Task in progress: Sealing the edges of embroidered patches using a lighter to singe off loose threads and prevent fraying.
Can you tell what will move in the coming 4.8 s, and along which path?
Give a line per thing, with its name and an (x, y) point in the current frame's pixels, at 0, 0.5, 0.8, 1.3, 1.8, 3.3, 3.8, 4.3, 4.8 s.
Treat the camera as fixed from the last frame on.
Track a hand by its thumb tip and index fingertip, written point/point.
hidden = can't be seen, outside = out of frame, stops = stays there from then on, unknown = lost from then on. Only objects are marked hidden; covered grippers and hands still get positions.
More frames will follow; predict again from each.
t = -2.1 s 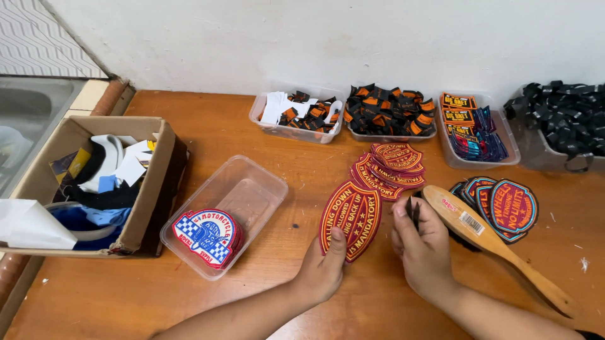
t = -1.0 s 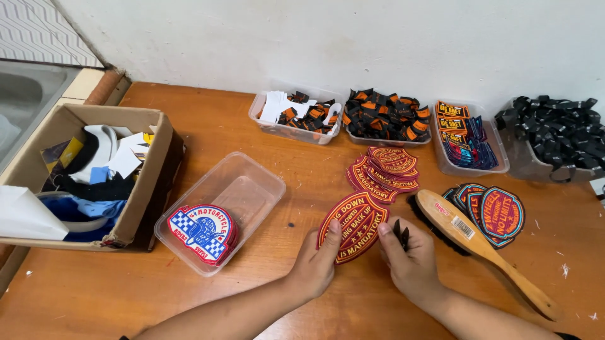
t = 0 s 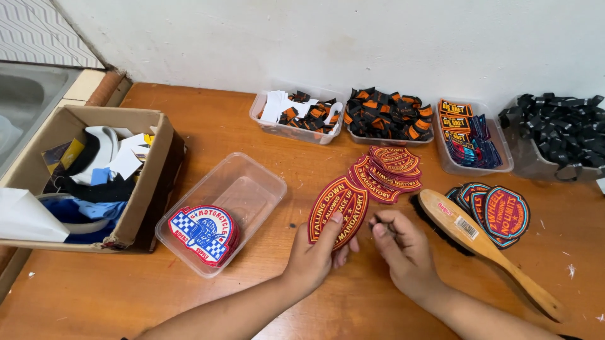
black thread snips: (388, 229) (378, 264) (377, 264) (377, 264) (375, 263) (374, 248) (384, 232) (374, 226) (369, 226)
left hand: (339, 214)/(352, 244) (344, 215)/(343, 252) (347, 217)/(343, 249) (347, 218)/(338, 245) (347, 218)/(341, 247) (352, 220)/(356, 259) (343, 213)/(349, 242) (348, 223)/(356, 238) (349, 225)/(358, 243)
right hand: (377, 228)/(370, 229) (363, 239)/(359, 244) (362, 240)/(364, 248) (361, 240)/(360, 248) (361, 240)/(363, 247) (374, 234)/(374, 243) (379, 231)/(374, 223) (369, 233)/(368, 213) (370, 234)/(366, 214)

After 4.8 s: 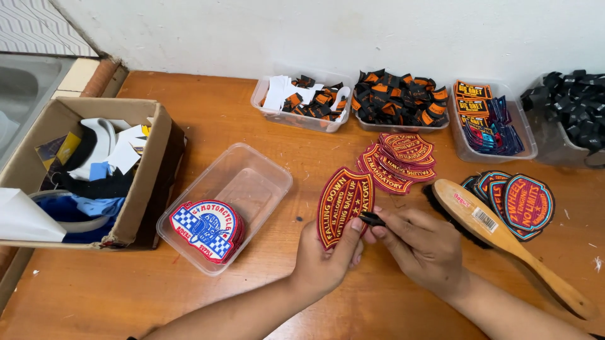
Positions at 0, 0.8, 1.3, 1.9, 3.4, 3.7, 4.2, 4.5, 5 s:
black thread snips: (379, 222) (379, 223) (379, 221) (397, 221) (392, 222) (392, 221) (389, 222) (387, 227) (389, 228)
left hand: (357, 221)/(367, 240) (358, 222)/(368, 237) (359, 221)/(370, 239) (352, 209)/(353, 235) (354, 211)/(363, 223) (353, 207)/(361, 226) (357, 212)/(367, 237) (357, 214)/(365, 231) (358, 214)/(368, 229)
right hand: (380, 230)/(376, 209) (381, 229)/(378, 210) (380, 229)/(377, 209) (387, 224)/(388, 203) (378, 228)/(382, 209) (377, 227)/(379, 206) (377, 228)/(380, 207) (377, 230)/(378, 214) (380, 231)/(377, 211)

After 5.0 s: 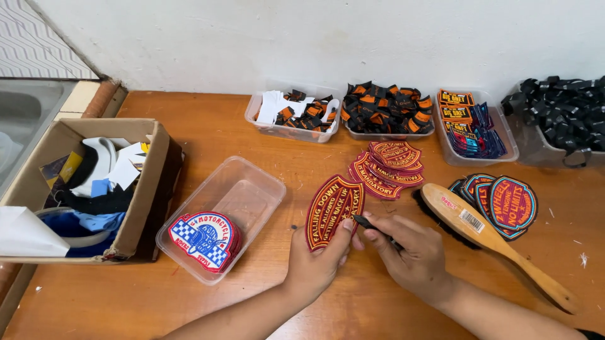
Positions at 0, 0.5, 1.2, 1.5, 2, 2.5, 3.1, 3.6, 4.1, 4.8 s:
red and yellow embroidered patch: (335, 213) (333, 213) (333, 213) (334, 214) (352, 223) (350, 218) (345, 214) (341, 212) stops
black thread snips: (378, 232) (378, 231) (379, 231) (382, 230) (399, 219) (396, 221) (395, 214) (385, 223) stops
left hand: (348, 219)/(359, 234) (345, 220)/(357, 226) (346, 218)/(354, 235) (347, 220)/(356, 233) (362, 235)/(356, 256) (365, 232)/(361, 227) (357, 230)/(358, 227) (352, 222)/(357, 226) (351, 221)/(357, 229) (349, 217)/(357, 221)
right hand: (369, 235)/(366, 216) (368, 234)/(369, 216) (369, 234)/(370, 217) (372, 232)/(371, 216) (367, 230)/(373, 213) (378, 219)/(372, 219) (399, 215)/(378, 201) (370, 221)/(373, 213) (367, 221)/(373, 214) (364, 226)/(370, 216)

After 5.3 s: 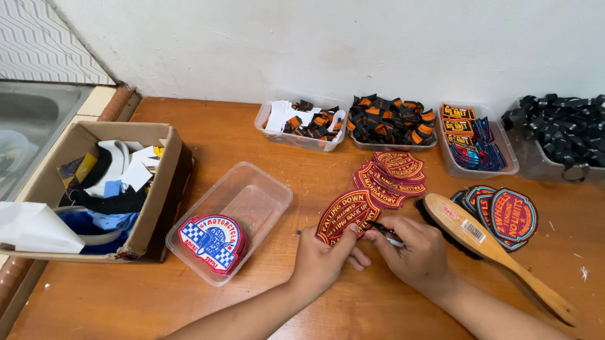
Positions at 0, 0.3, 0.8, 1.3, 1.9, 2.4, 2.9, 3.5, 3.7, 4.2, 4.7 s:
black thread snips: (386, 233) (388, 234) (387, 234) (388, 234) (387, 233) (388, 235) (383, 233) (374, 231) (384, 233) stops

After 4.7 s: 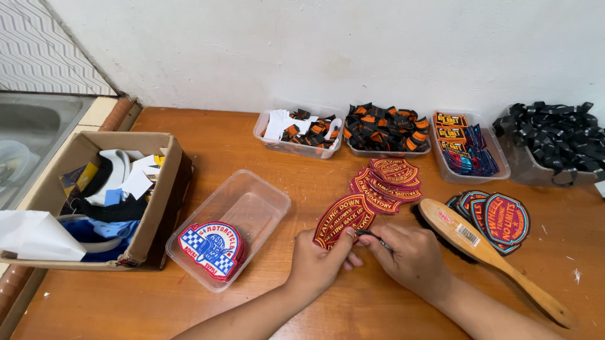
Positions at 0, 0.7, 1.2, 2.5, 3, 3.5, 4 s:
black thread snips: (376, 239) (393, 236) (401, 226) (393, 225) (379, 234) stops
left hand: (352, 230)/(357, 240) (350, 226)/(359, 235) (354, 236)/(366, 242) (353, 234)/(359, 227) (355, 234)/(361, 233) stops
right hand: (365, 239)/(372, 240) (386, 236)/(382, 230) (365, 243)/(375, 220) (385, 228)/(381, 212) (368, 234)/(370, 230) (366, 235)/(363, 235) (367, 233)/(367, 232)

